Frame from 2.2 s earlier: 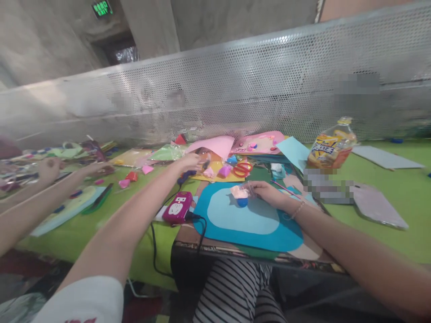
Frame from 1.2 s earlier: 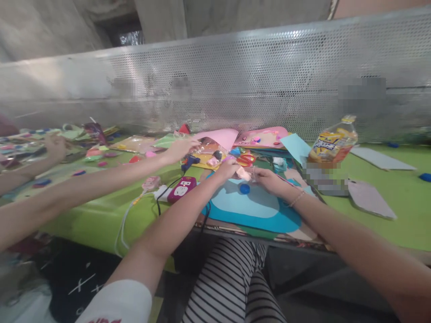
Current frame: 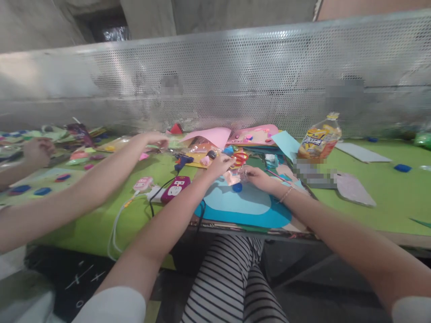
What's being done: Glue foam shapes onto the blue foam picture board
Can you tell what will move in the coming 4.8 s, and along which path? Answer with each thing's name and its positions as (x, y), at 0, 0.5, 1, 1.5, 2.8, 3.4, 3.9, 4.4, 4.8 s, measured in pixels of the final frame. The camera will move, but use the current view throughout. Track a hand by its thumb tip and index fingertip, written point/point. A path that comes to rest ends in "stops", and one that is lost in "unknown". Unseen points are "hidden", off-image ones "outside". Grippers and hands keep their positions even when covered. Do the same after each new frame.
peach modelling clay in clear plastic wrap: (234, 177) (236, 172) (238, 169) (239, 169) (237, 167) (238, 166) (240, 168) (236, 166) (240, 166)
left hand: (235, 159)/(233, 166) (238, 165)/(236, 170) (238, 159)/(237, 166) (238, 159)/(237, 161) (236, 158)/(236, 160) (234, 157)/(233, 157) (237, 160)/(235, 161) (232, 155)/(231, 157) (240, 160)/(237, 163)
right hand: (240, 178)/(233, 176) (241, 177)/(232, 173) (241, 173)/(233, 168) (244, 175)/(235, 170) (243, 177)/(236, 165) (244, 176)/(236, 164) (244, 171)/(238, 165) (242, 173)/(236, 162) (240, 173)/(235, 161)

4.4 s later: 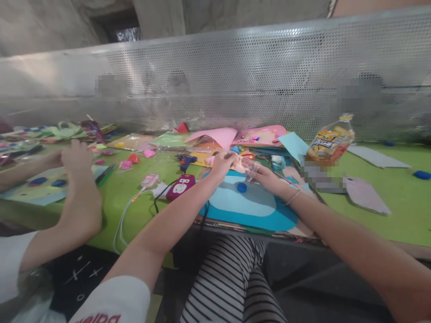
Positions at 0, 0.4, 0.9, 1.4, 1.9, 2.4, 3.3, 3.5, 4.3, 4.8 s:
peach modelling clay in clear plastic wrap: (241, 166) (245, 166) (246, 163) (246, 166) (247, 164) (248, 161) (248, 168) (248, 169) (251, 166) (247, 164)
left hand: (238, 155)/(237, 157) (245, 160)/(243, 163) (247, 166)/(245, 166) (249, 166)/(242, 170) (249, 165)/(244, 171) (247, 166)/(246, 167) (245, 170)/(242, 176) (243, 174)/(243, 176) (250, 165)/(245, 167) (246, 164)/(243, 166)
right hand: (247, 173)/(241, 162) (246, 173)/(240, 161) (248, 170)/(244, 159) (247, 173)/(242, 164) (247, 170)/(246, 168) (253, 163)/(248, 160) (245, 171)/(245, 172) (248, 171)/(248, 173) (250, 168)/(249, 170) (252, 167)/(251, 167)

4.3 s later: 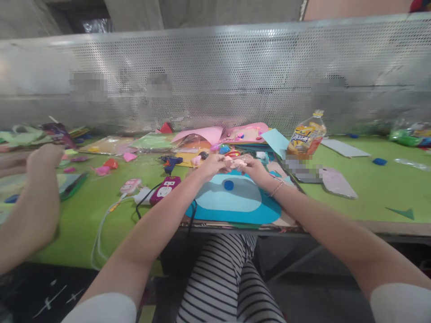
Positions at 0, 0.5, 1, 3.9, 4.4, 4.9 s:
left hand: (235, 162)/(231, 165) (232, 162)/(228, 164) (235, 172)/(230, 171) (225, 146)/(238, 145) (227, 143)/(239, 146) (221, 176)/(218, 175)
right hand: (235, 166)/(234, 168) (237, 165)/(237, 164) (235, 171)/(233, 167) (224, 158)/(222, 141) (226, 151)/(222, 140) (231, 164)/(233, 167)

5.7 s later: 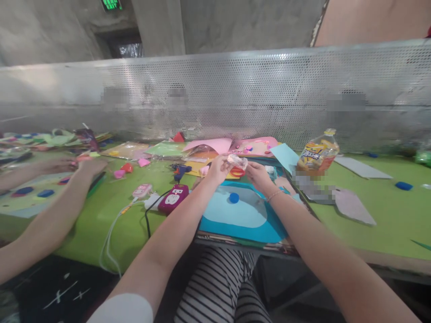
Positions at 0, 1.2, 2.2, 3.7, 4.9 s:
left hand: (229, 157)/(228, 155) (239, 170)/(240, 168) (238, 165)/(236, 167) (231, 161)/(234, 162) (236, 169)/(237, 168)

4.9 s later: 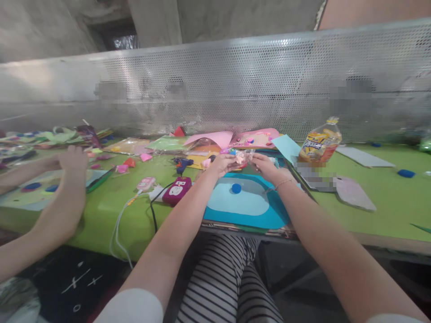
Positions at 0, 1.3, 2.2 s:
right hand: (248, 160)/(251, 163) (238, 163)/(239, 164) (243, 164)/(242, 166)

